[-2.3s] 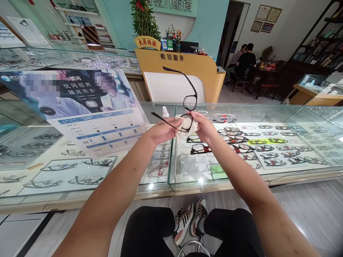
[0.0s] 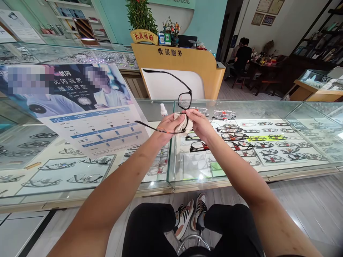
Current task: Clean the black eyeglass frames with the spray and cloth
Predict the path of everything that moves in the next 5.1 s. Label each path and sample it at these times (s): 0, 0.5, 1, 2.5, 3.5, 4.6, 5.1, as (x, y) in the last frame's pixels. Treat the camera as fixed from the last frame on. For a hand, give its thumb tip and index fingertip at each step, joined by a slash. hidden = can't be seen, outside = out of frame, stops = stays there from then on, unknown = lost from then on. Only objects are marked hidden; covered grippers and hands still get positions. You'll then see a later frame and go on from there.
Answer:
black eyeglasses: (184, 111) (181, 111) (182, 114) (188, 105) (184, 109) stops
left hand: (187, 115)/(182, 121) (184, 119)/(178, 121) (181, 121)/(178, 124) (184, 114)/(183, 118) (190, 121)/(186, 122) (191, 121)/(186, 122) (187, 112)/(184, 119)

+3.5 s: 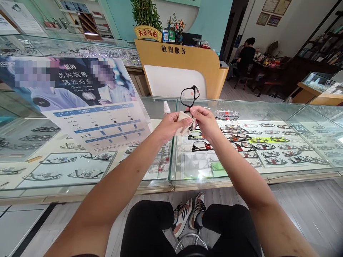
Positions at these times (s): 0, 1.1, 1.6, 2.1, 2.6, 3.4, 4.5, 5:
black eyeglasses: (188, 108) (189, 109) (189, 108) (189, 108) (189, 107) (193, 100) (188, 118) (187, 121)
beige cleaning cloth: (184, 121) (185, 121) (183, 119) (181, 117) (180, 117) (175, 110) (179, 112) (178, 121)
left hand: (195, 120)/(190, 121) (195, 120)/(190, 121) (191, 111)/(187, 117) (190, 109)/(186, 115) (191, 116)/(185, 117) (173, 99)/(179, 101) (181, 106)/(180, 109) (187, 121)/(182, 119)
right hand: (190, 108)/(188, 113) (190, 109)/(189, 113) (189, 108)/(189, 113) (188, 108)/(188, 114) (193, 110)/(186, 107) (200, 100)/(197, 102) (185, 116)/(188, 120) (184, 123)/(188, 125)

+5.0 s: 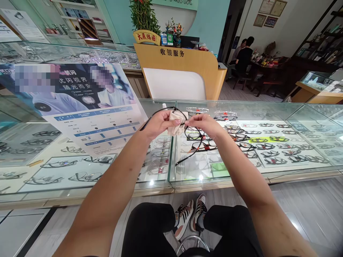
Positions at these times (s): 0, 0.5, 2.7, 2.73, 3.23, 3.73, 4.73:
black eyeglasses: (185, 123) (184, 122) (184, 122) (184, 121) (190, 115) (203, 101) (199, 102)
beige cleaning cloth: (176, 122) (177, 120) (176, 120) (176, 120) (177, 115) (176, 132) (173, 133)
left hand: (184, 122)/(180, 120) (185, 117)/(178, 119) (186, 116)/(180, 118) (186, 114)/(179, 118) (176, 106)/(175, 115) (178, 129)/(180, 125) (182, 117)/(183, 113)
right hand: (183, 124)/(186, 126) (181, 122)/(184, 126) (181, 121)/(185, 126) (181, 121)/(185, 126) (189, 112)/(191, 117) (205, 98)/(207, 101) (201, 99)/(198, 105)

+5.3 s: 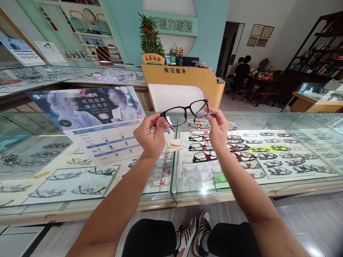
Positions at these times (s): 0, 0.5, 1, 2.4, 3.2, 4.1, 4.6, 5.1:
left hand: (162, 118)/(162, 117) (165, 114)/(166, 117) (162, 114)/(160, 112) (177, 119)/(165, 109) (175, 120)/(165, 106) (177, 122)/(162, 107) (178, 121)/(167, 109) (179, 121)/(169, 111)
right hand: (209, 116)/(205, 111) (208, 114)/(204, 109) (204, 114)/(204, 115) (196, 119)/(205, 106) (195, 119)/(203, 106) (193, 120)/(199, 110) (196, 119)/(205, 105) (196, 119)/(206, 104)

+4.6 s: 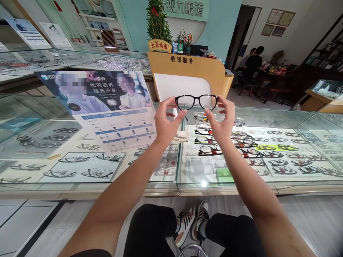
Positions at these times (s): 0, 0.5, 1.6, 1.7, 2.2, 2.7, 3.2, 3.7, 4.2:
black eyeglasses: (197, 101) (197, 102) (194, 104) (195, 103) (195, 103) (195, 105) (194, 107) stops
left hand: (187, 111)/(175, 98) (187, 112)/(177, 101) (189, 115)/(173, 99) (188, 115)/(174, 98) (185, 113)/(173, 97) (187, 114)/(174, 97) (190, 118)/(173, 100) stops
right hand: (206, 111)/(216, 97) (206, 110)/(217, 95) (205, 112)/(210, 100) (207, 111)/(212, 99) (208, 110)/(214, 98) (217, 106)/(216, 102) (213, 105)/(211, 105) (211, 106)/(209, 106) (213, 106)/(207, 106)

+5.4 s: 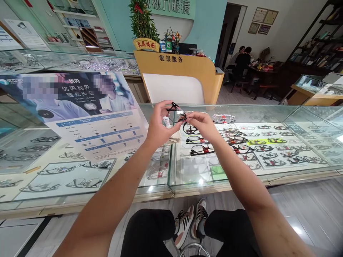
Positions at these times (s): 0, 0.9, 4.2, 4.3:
dark eyeglasses with red tag: (224, 121) (224, 121) (239, 100) (227, 95)
left hand: (185, 123)/(173, 103) (181, 119)/(179, 118) (227, 101)/(223, 102) (216, 96)/(211, 98)

